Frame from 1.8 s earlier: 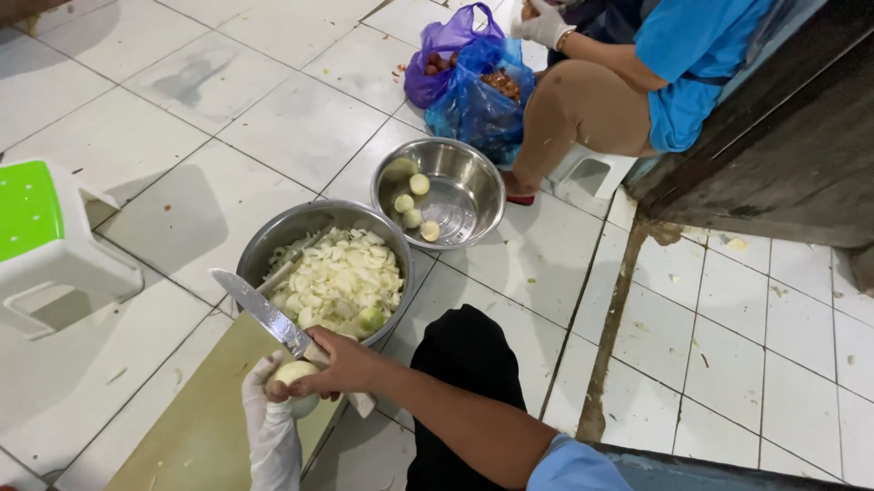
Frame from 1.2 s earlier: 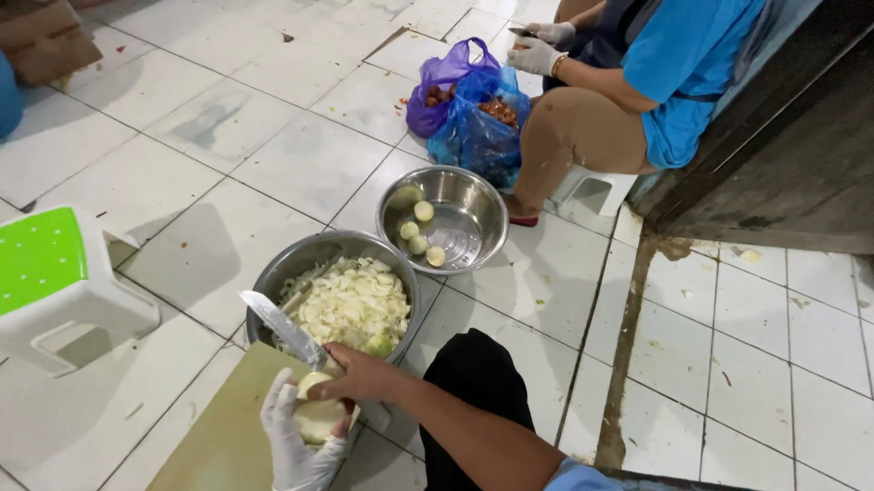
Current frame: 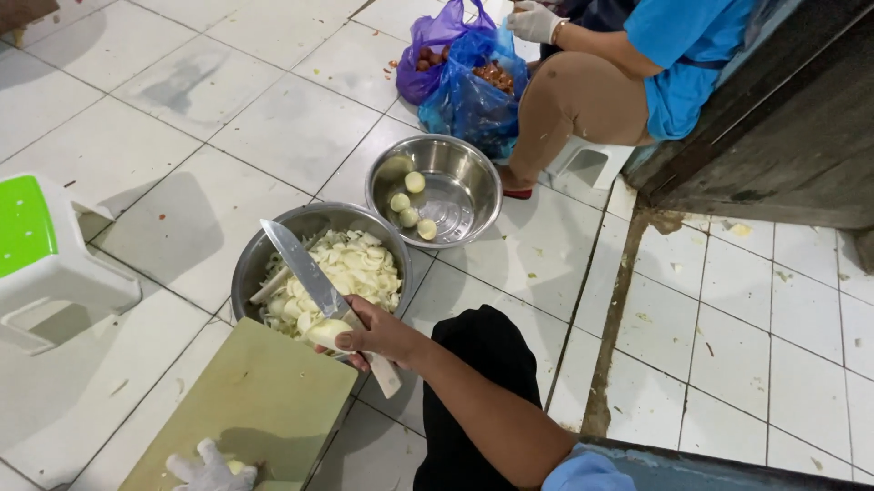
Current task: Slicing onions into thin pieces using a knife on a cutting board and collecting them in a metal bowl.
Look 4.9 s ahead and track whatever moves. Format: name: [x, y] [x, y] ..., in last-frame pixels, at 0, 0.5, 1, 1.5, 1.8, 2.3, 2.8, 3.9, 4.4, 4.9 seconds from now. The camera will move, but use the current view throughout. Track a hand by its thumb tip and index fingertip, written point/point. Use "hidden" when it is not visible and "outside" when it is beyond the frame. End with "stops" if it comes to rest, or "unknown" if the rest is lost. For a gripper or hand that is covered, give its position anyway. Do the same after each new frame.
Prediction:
kitchen knife with pale handle: [325, 296] [306, 316] [336, 359] [298, 389] [279, 393] [278, 389] [270, 391] [272, 400] [267, 401] [261, 401]
peeled onion half: [330, 334] [324, 357] [283, 383] [271, 397] [272, 403] [270, 400] [267, 401] [270, 407] [267, 408] [263, 407]
peeled onion half: [235, 469] [212, 489] stops
left hand: [248, 466]/[202, 442] [321, 362]/[312, 340] [298, 380]/[266, 373] [293, 410]/[265, 386] [284, 414]/[276, 402] [283, 414]/[274, 406] [280, 417]/[272, 405] [279, 421]/[272, 415] stops
right hand: [338, 344]/[326, 311] [323, 386]/[327, 321] [344, 381]/[346, 360] [326, 409]/[322, 396] [316, 410]/[314, 398] [312, 408]/[313, 397] [312, 411]/[308, 401] [310, 415]/[310, 405] stops

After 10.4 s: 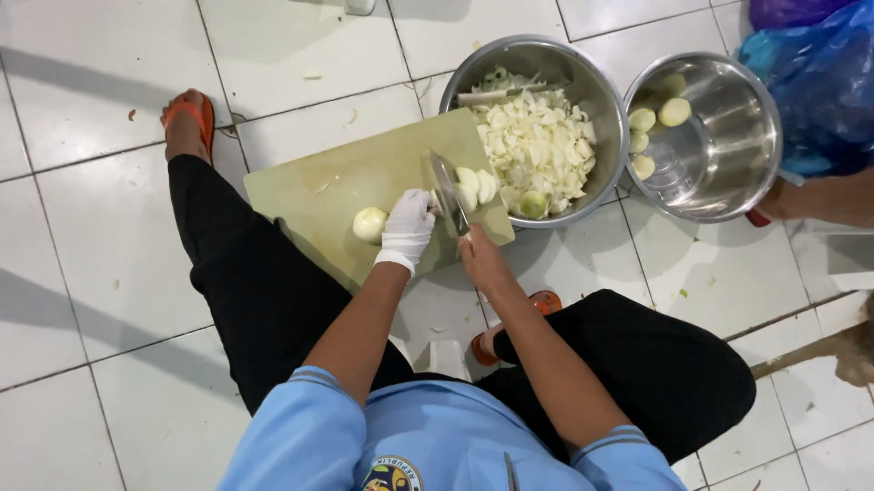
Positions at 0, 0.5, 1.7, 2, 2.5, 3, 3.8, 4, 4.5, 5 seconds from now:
right hand: [463, 238]/[464, 230] [466, 244]/[470, 230] [475, 246]/[474, 233] [473, 242]/[472, 230] [473, 240]/[472, 232] [471, 216]/[464, 228] [468, 227]/[473, 228] [467, 238]/[467, 234] [468, 216]/[464, 224] [459, 209]/[458, 228]

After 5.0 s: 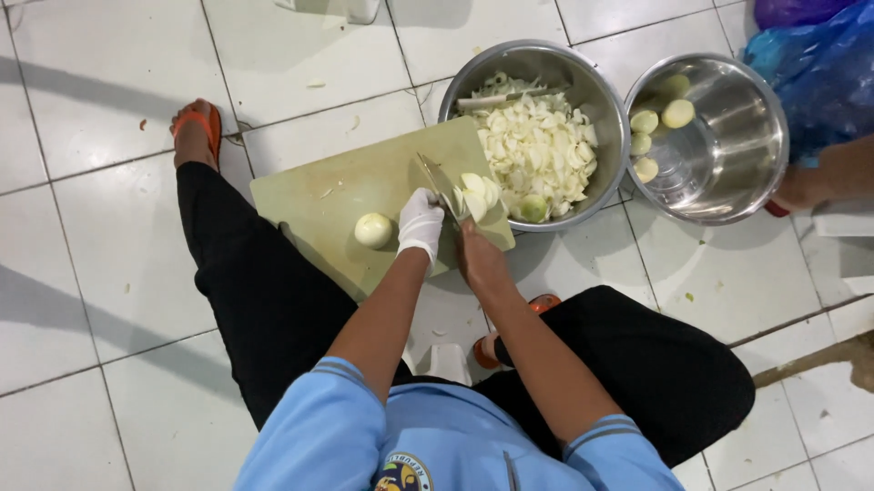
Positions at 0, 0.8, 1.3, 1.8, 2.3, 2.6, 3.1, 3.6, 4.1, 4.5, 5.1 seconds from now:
kitchen knife with pale handle: [447, 195] [497, 196] [509, 186] [498, 175] [500, 188] [501, 187] [495, 199] [475, 194] [502, 194] [493, 193] [479, 202]
peeled onion half: [373, 229] [369, 219] [372, 226] [386, 226] [396, 235] [414, 232] [440, 208] [440, 204] [449, 203] [450, 205] [456, 201]
left hand: [439, 209]/[440, 205] [384, 244]/[384, 209] [392, 244]/[380, 209] [402, 247]/[392, 210] [399, 253]/[396, 216] [416, 253]/[415, 215] [445, 229]/[446, 196] [439, 227]/[440, 195] [452, 226]/[441, 198] [449, 225]/[452, 195] [455, 222]/[456, 203]
right hand: [462, 212]/[462, 231] [508, 232]/[515, 219] [505, 217]/[514, 209] [503, 217]/[508, 206] [509, 226]/[520, 199] [507, 226]/[519, 200] [497, 232]/[509, 210] [487, 225]/[496, 209] [498, 226]/[506, 213] [492, 230]/[500, 220] [499, 217]/[490, 243]

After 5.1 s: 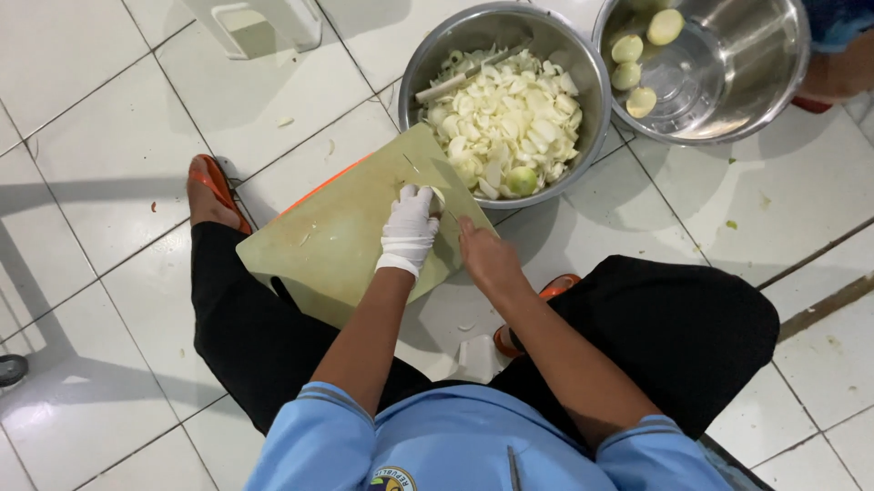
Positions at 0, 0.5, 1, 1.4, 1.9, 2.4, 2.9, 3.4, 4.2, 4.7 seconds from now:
kitchen knife with pale handle: [441, 199] [436, 195] [435, 188] [427, 191] [428, 194] [429, 190] [431, 186] [433, 183] [430, 187] [436, 199]
right hand: [461, 210]/[467, 236] [463, 232]/[461, 219] [463, 205]/[459, 216] [457, 228]/[459, 231] [456, 228]/[458, 227] [460, 224]/[459, 218] [460, 225]/[460, 214] [458, 219]/[458, 203] [462, 219]/[459, 206] [462, 231]/[460, 218]

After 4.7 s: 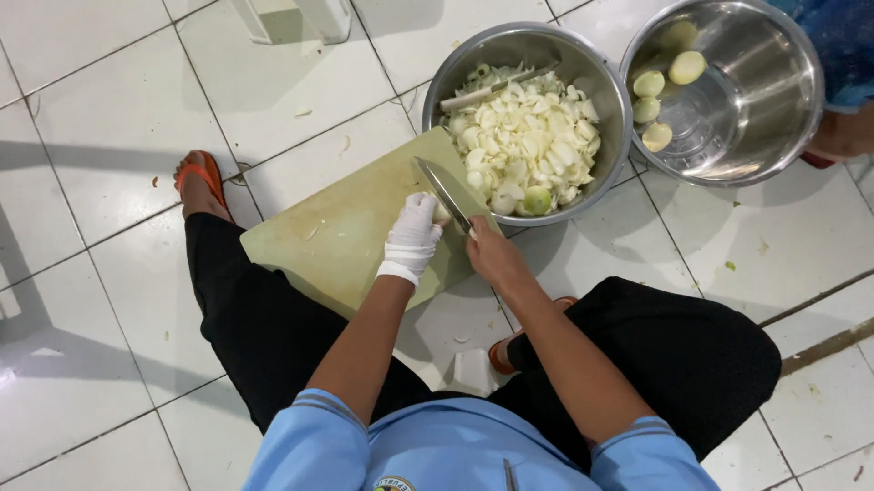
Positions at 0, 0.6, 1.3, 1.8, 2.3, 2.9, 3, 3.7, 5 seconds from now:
kitchen knife with pale handle: [451, 203] [444, 205] [442, 202] [441, 196] [439, 201] [438, 202] [437, 204] [436, 197] [433, 196]
right hand: [474, 238]/[473, 224] [471, 234]/[476, 240] [470, 241]/[470, 235] [468, 234]/[468, 229] [463, 231]/[477, 246] [464, 241]/[469, 239] [459, 231]/[473, 248] [465, 239]/[465, 228] [463, 233]/[465, 227]

